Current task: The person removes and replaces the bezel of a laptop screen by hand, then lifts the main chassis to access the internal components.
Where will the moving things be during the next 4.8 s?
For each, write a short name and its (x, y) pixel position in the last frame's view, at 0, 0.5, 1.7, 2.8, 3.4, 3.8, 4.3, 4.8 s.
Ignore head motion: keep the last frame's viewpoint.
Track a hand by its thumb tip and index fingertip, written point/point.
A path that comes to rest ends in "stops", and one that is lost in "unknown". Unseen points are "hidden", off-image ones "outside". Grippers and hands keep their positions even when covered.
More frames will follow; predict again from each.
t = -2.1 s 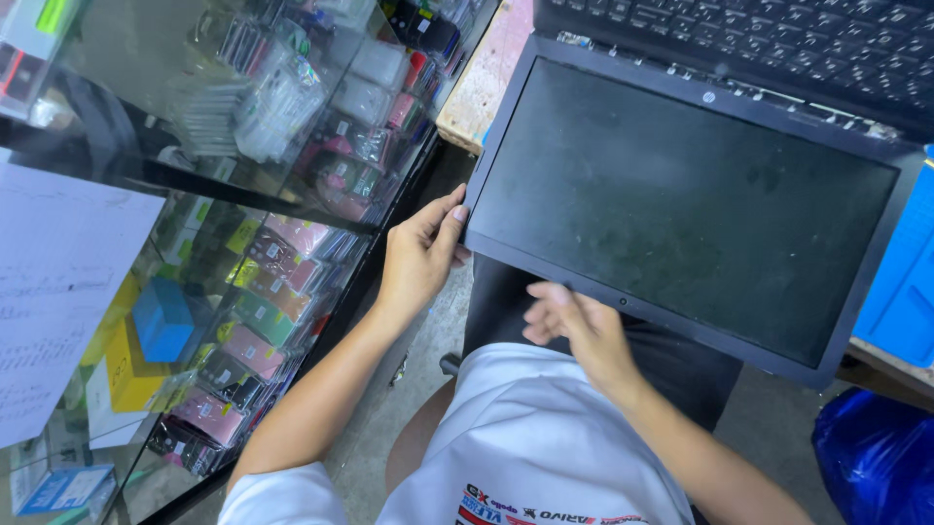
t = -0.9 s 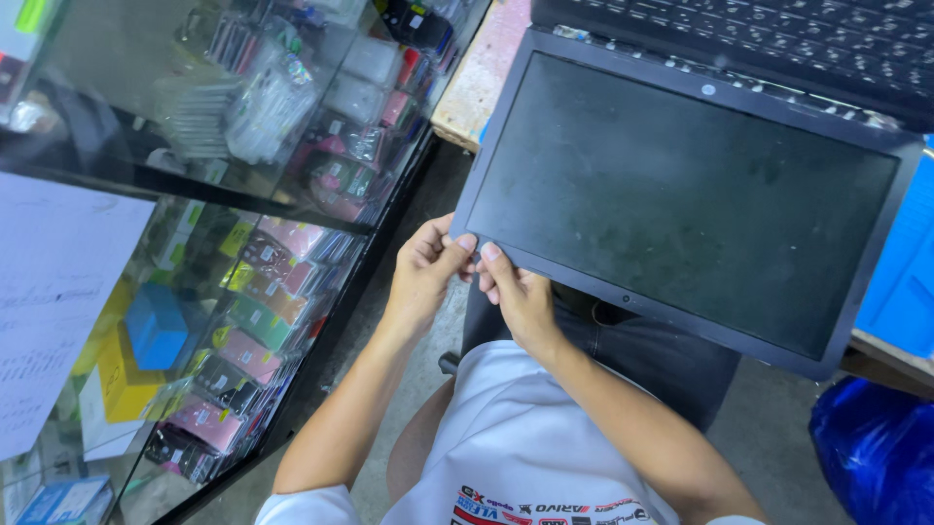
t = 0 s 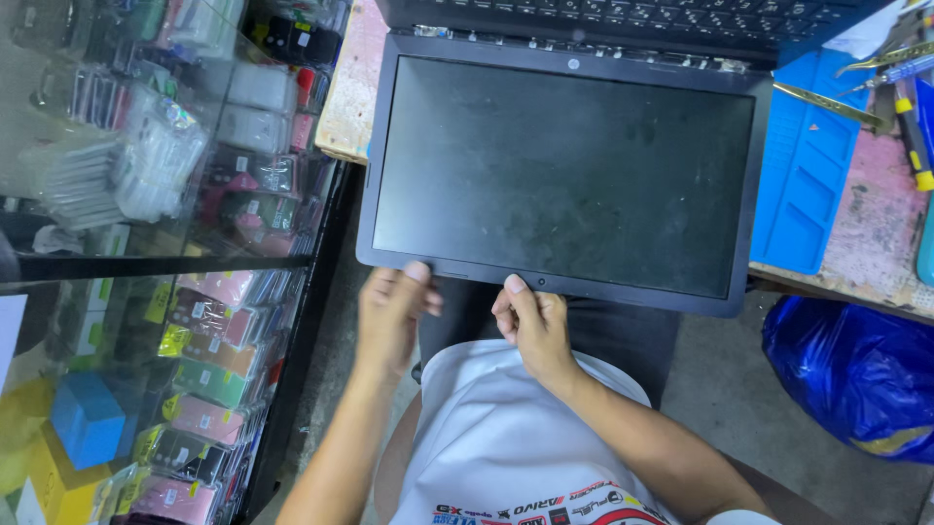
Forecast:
black HP laptop: (569, 124) (550, 102) (533, 101) (545, 105) (539, 92) (544, 93) (572, 67) (573, 73)
left hand: (421, 268)/(426, 268) (500, 277)/(509, 291) (584, 311)/(579, 328) (660, 325)/(668, 338) (653, 327)/(658, 335) (668, 338)/(641, 366) (713, 326)/(679, 361) (758, 316)/(711, 356)
right hand: (516, 279)/(503, 313) (570, 283)/(554, 307) (643, 308)/(610, 337) (686, 309)/(665, 337) (685, 275)/(661, 299) (702, 239)/(667, 256) (747, 185)/(724, 209) (736, 139)/(715, 163)

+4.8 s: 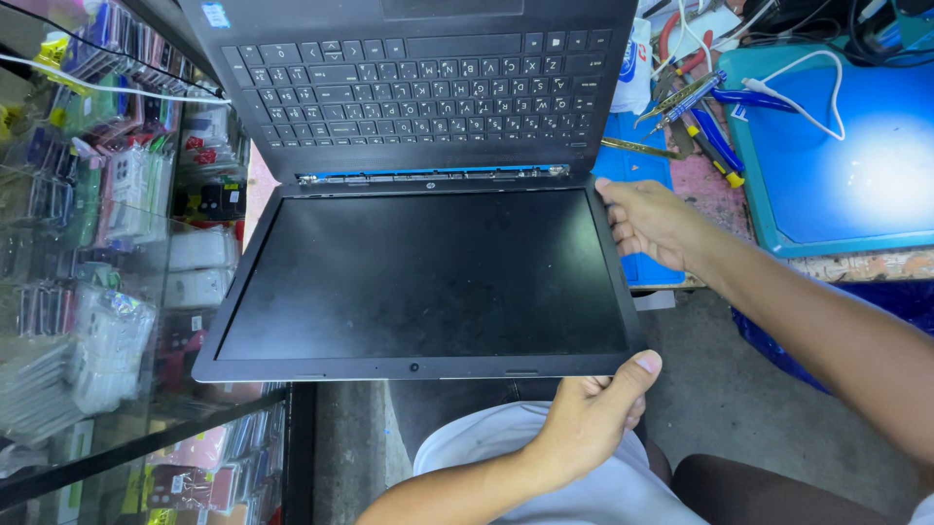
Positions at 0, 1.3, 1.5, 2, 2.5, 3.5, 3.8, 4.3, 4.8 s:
black HP laptop: (430, 187) (446, 196) (464, 184) (422, 214) (402, 213) (408, 198) (403, 196) (413, 198) (415, 196)
left hand: (648, 356)/(623, 406) (607, 413)/(614, 424) (469, 433)/(481, 409) (267, 386)/(301, 381) (277, 385)/(301, 363) (256, 290)/(260, 321) (251, 282)/(257, 283) (262, 241)/(265, 244) (267, 234)/(264, 244)
right hand: (600, 190)/(593, 213) (648, 348)/(639, 371) (648, 362)/(642, 366) (540, 386)/(523, 390) (498, 381)/(483, 357) (418, 388)/(402, 408) (400, 392)/(389, 415) (396, 394)/(384, 418) (390, 390)/(376, 409)

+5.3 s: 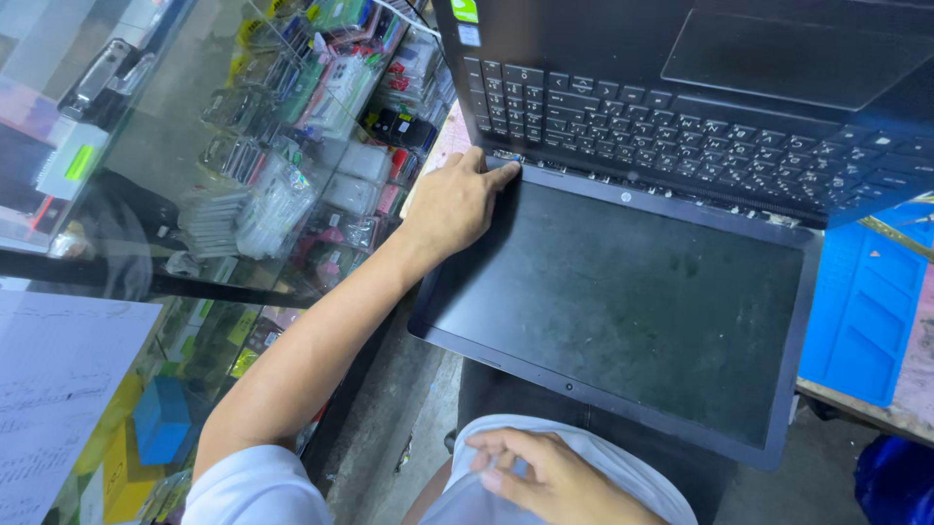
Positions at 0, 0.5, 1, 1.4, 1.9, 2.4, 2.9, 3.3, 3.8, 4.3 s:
black HP laptop: (626, 197) (637, 201) (647, 198) (652, 202) (642, 205) (637, 212) (643, 215) (634, 215) (624, 216) (636, 204)
left hand: (489, 190)/(518, 165) (503, 182)/(523, 162) (501, 194)/(526, 173) (523, 191)/(547, 168) (560, 207)/(584, 177) (590, 220)/(617, 190) (620, 237)/(658, 196) (630, 237)/(665, 202) (642, 245)/(674, 206) (641, 470)/(658, 473)
right hand: (486, 475)/(470, 442) (619, 223)/(617, 198) (608, 211)/(617, 201) (643, 221)/(617, 189) (672, 236)/(634, 190) (709, 259)/(680, 212) (713, 259)/(689, 212) (742, 278)/(724, 229) (753, 284)/(731, 235) (756, 272)/(742, 232)

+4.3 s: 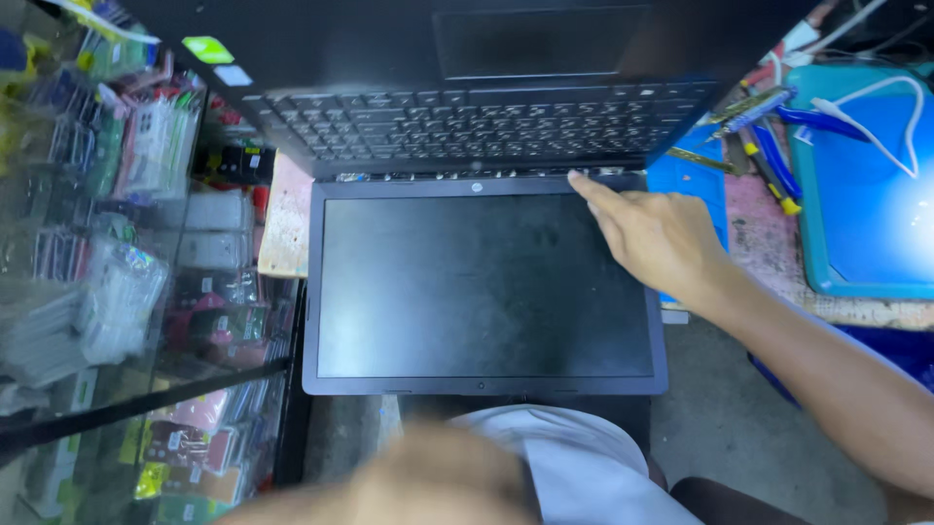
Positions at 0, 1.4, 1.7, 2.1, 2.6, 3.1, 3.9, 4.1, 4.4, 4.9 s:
black HP laptop: (477, 187) (492, 186) (481, 191) (494, 178) (492, 181) (492, 182) (497, 232) (493, 239) (491, 242) (487, 249)
left hand: (513, 466)/(530, 461) (455, 208)/(477, 164) (436, 213)/(460, 173) (341, 184)/(324, 186) (374, 180)/(328, 177) (373, 176)/(328, 171) (354, 174)/(323, 153) unknown
right hand: (598, 217)/(575, 185) (559, 209)/(522, 172) (548, 212)/(513, 177) (439, 198)/(394, 177) (436, 200)/(394, 173) (434, 195)/(393, 171) (460, 194)/(422, 179) (461, 196)/(427, 185) unknown

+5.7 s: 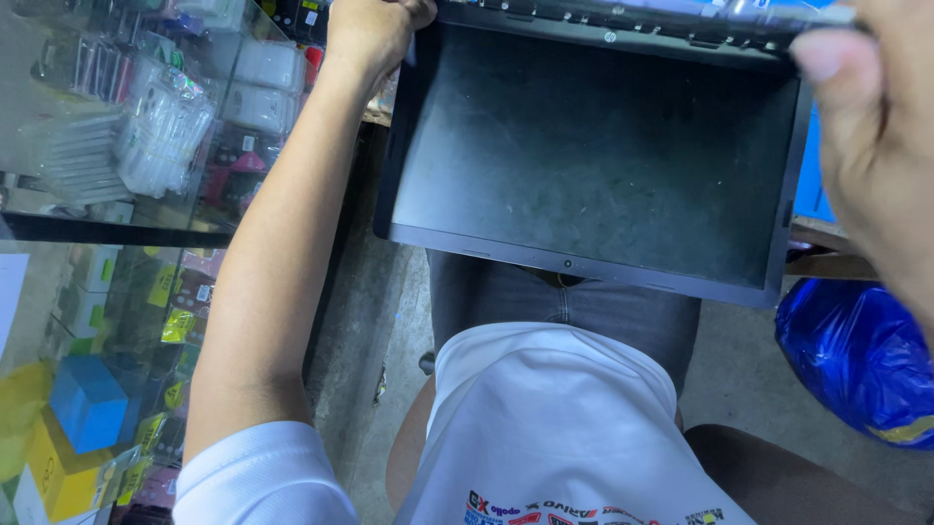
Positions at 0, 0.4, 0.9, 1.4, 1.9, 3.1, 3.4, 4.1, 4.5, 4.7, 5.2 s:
black HP laptop: (598, 109) (587, 138) (630, 122) (685, 60) (710, 42) outside outside outside outside outside outside
left hand: (422, 13)/(414, 21) (428, 42)/(427, 48) outside outside outside outside outside outside outside outside outside
right hand: (832, 73)/(845, 62) (783, 142)/(785, 55) (810, 228)/(777, 164) (673, 232)/(682, 225) (607, 252)/(640, 221) outside outside outside outside outside outside

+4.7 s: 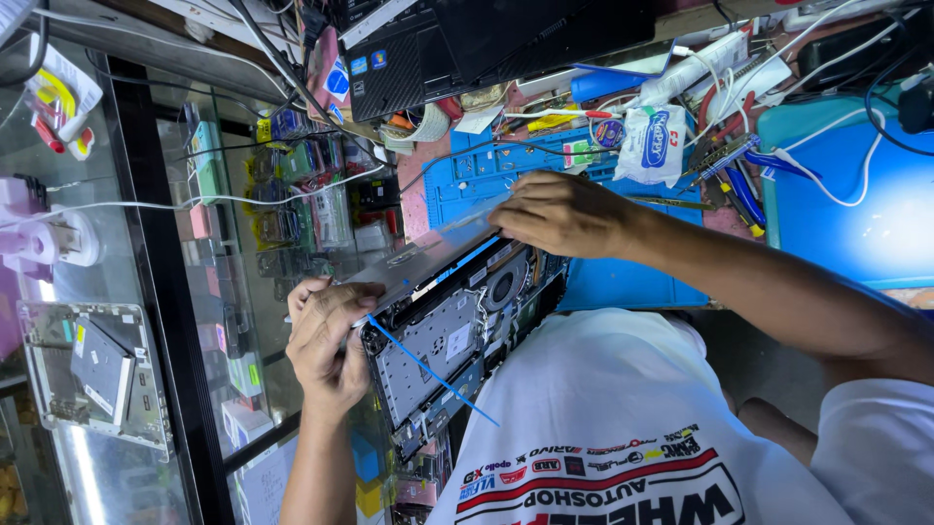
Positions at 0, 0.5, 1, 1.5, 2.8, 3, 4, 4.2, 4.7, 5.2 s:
black HP laptop: (452, 314) (458, 310) (457, 312) (463, 306) (485, 297) (478, 297) (483, 284) (480, 276) (500, 285) (508, 274)
left hand: (366, 314)/(370, 307) (365, 316)/(367, 306) (367, 317)/(366, 307) (360, 308)/(360, 296) (389, 292)/(363, 293) (382, 288)/(360, 292) (373, 290)/(365, 247) (324, 250)/(334, 241) (349, 267)/(355, 269) (402, 271)/(396, 257)
right hand: (510, 238)/(499, 223) (536, 222)/(514, 198) (541, 218)/(526, 191) (546, 206)/(535, 185) (564, 201)/(566, 187) (561, 194)/(564, 183) (586, 210)/(568, 221) (602, 202)/(584, 205) (659, 234)/(647, 227) (668, 199)/(654, 218)

